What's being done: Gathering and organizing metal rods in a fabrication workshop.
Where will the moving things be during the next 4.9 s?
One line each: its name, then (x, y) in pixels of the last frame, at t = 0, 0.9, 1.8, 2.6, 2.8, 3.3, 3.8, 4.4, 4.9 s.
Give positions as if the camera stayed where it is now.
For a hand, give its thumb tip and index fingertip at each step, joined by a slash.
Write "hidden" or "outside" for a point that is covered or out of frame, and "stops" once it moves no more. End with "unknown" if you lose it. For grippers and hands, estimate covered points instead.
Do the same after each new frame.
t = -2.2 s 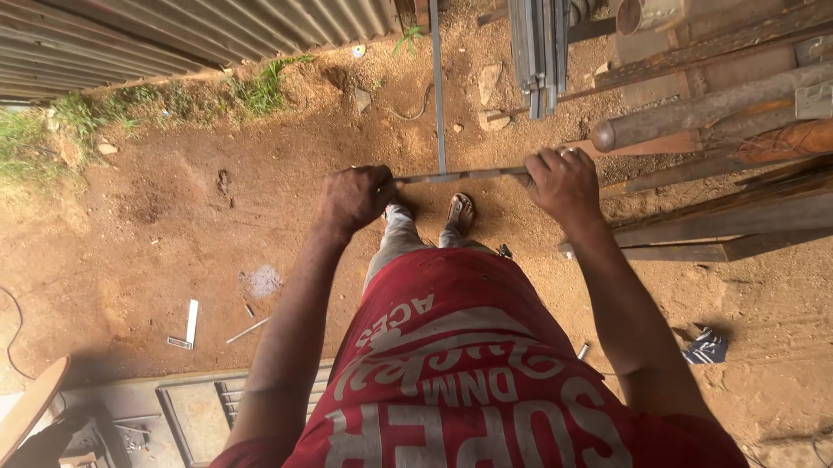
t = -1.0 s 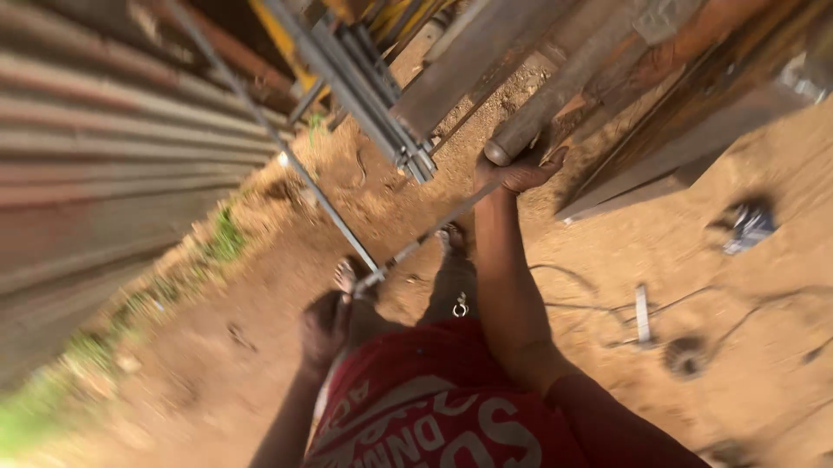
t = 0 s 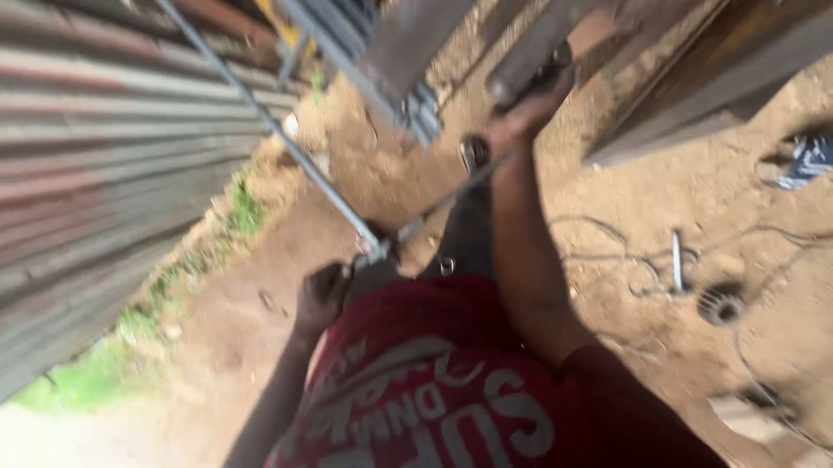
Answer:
long flat metal hand tool: (423, 218) (416, 205) (436, 186) (436, 200) (437, 227) (474, 211) (493, 190) stops
gray square metal rod: (271, 124) (271, 124) (271, 124) (271, 124) (271, 124) (271, 124) (334, 167) (349, 171) (344, 158)
left hand: (348, 269)/(347, 277) (377, 237)/(371, 256) (402, 234)/(397, 259) (401, 253)/(391, 281) (392, 256)/(386, 296) (389, 222)/(384, 215) (400, 169)/(410, 166) (401, 182)/(403, 175) (403, 181)/(402, 176)
right hand: (575, 77)/(565, 48) (467, 174)/(469, 153) (467, 145)/(474, 134) (474, 161)/(470, 149) (486, 188)/(490, 171) (518, 178)/(530, 163) (527, 173)/(539, 161) (525, 170)/(534, 158) (523, 172)/(532, 159)

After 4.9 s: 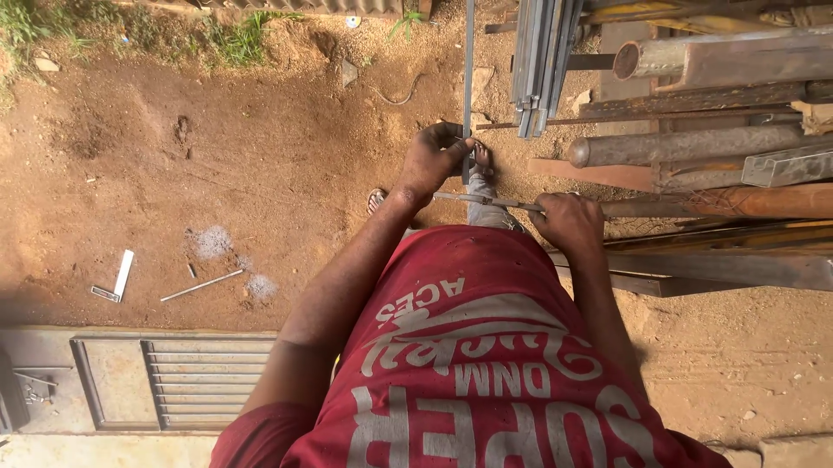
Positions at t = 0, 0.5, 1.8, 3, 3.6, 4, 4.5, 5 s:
gray square metal rod: (469, 85) (469, 92) (275, 176) stops
gray square metal rod: hidden hidden hidden (500, 23) (435, 31) (437, 30) (464, 60) (463, 115)
left hand: (471, 141)/(468, 138) (473, 160)/(465, 150) (411, 160)/(412, 155) (486, 90)/(501, 95) (427, 121)/(438, 126) (429, 114)/(442, 121) (461, 101)/(469, 104) (460, 145)/(459, 146)
right hand: (530, 213)/(541, 211) (529, 215)/(541, 213) (522, 214)/(534, 209) stops

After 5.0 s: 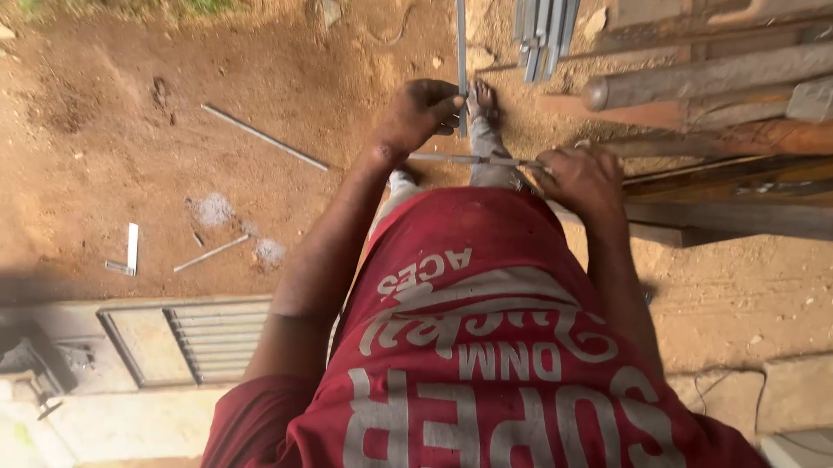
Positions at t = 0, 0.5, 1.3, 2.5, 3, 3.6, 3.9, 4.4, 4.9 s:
gray square metal rod: (461, 58) (461, 49) (468, 13) outside hidden hidden hidden hidden hidden
left hand: (459, 96)/(458, 96) (465, 117)/(464, 111) (468, 105)/(462, 85) outside outside outside outside outside outside
right hand: (528, 173)/(543, 167) (529, 160)/(542, 151) (532, 166)/(538, 152) (519, 169)/(529, 155) (521, 178)/(539, 168) stops

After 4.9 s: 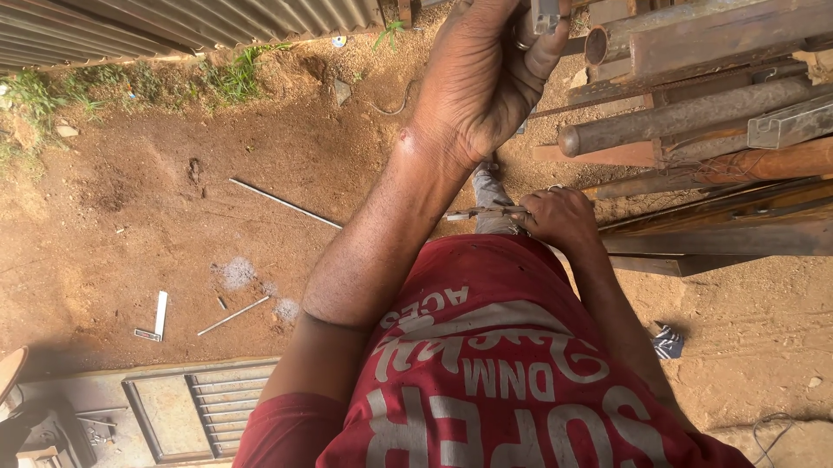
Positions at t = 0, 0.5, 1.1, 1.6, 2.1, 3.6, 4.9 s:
long flat metal hand tool: (495, 212) (494, 212) (494, 212) (483, 207) (470, 205) (491, 210) (486, 204)
gray square metal rod: (547, 14) (542, 17) (533, 14) (364, 111) (245, 231) (275, 238) (275, 238)
gray square metal rod: hidden hidden hidden hidden hidden (476, 20) (434, 15)
left hand: outside outside outside (383, 199)/(387, 192) (311, 254)/(290, 267) (471, 33)/(494, 14) (429, 94)/(448, 90)
right hand: (511, 218)/(527, 207) (512, 219)/(527, 208) (511, 218)/(526, 209) (532, 211)/(538, 204) (525, 201)/(530, 189) (524, 213)/(535, 211) (523, 212)/(536, 209)

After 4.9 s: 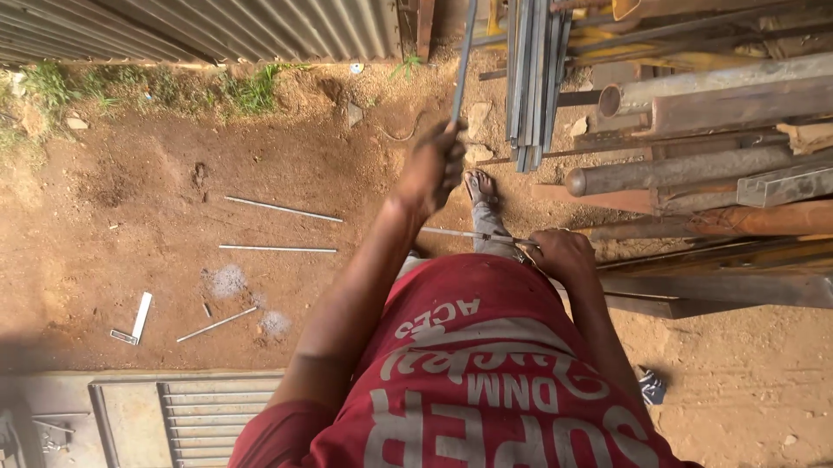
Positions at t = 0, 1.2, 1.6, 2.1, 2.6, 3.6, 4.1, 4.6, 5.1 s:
long flat metal hand tool: (489, 237) (489, 240) (492, 242) (491, 239) (491, 241) (480, 222) (476, 224) (472, 227) (478, 221)
gray square metal rod: (465, 62) (425, 99) (439, 101) (428, 99) (463, 104) (468, 165) stops
left hand: (452, 131)/(469, 129) (416, 190)/(426, 192) (424, 199)/(433, 199) (419, 194)/(429, 193) (464, 177)/(469, 174) (468, 182)/(468, 169) stops
right hand: (525, 248)/(537, 246) (525, 248)/(536, 248) (525, 250)/(536, 250) (526, 248)/(538, 247) (521, 249)/(536, 248) (536, 231)/(549, 226) (532, 234)/(543, 221) (544, 233)/(549, 225) (538, 229)/(550, 224)

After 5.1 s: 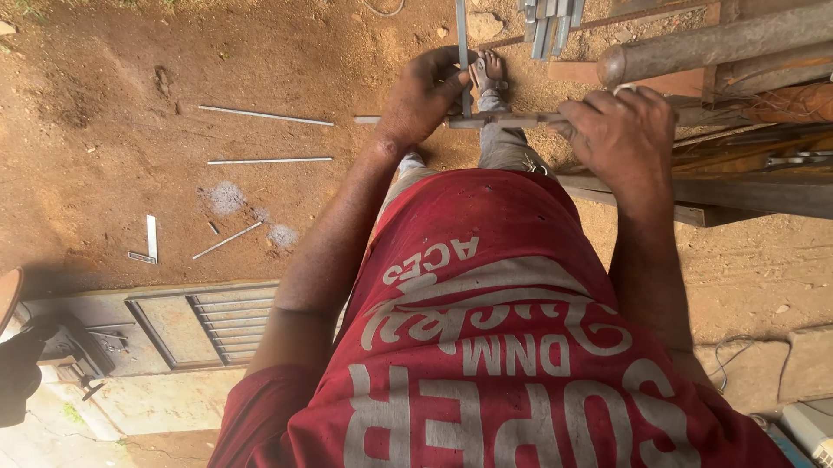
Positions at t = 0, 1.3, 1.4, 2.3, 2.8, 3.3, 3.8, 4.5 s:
long flat metal hand tool: (479, 120) (463, 109) (464, 112) (471, 114) (473, 111) (491, 114) (493, 119) (490, 125)
gray square metal rod: (462, 47) outside outside outside outside outside outside outside
left hand: (465, 75)/(466, 58) (426, 116)/(389, 140) (429, 118)/(395, 141) (422, 151)/(415, 147) (433, 124)/(400, 127) (443, 128)/(421, 127) (441, 111)/(425, 106) (484, 56)/(479, 52)
right hand: (553, 125)/(568, 117) (520, 107)/(526, 95) (524, 103)/(523, 89) (492, 94)/(499, 92) (530, 113)/(547, 102) (566, 103)/(579, 97) (556, 109)/(561, 107) (562, 121)/(575, 112)

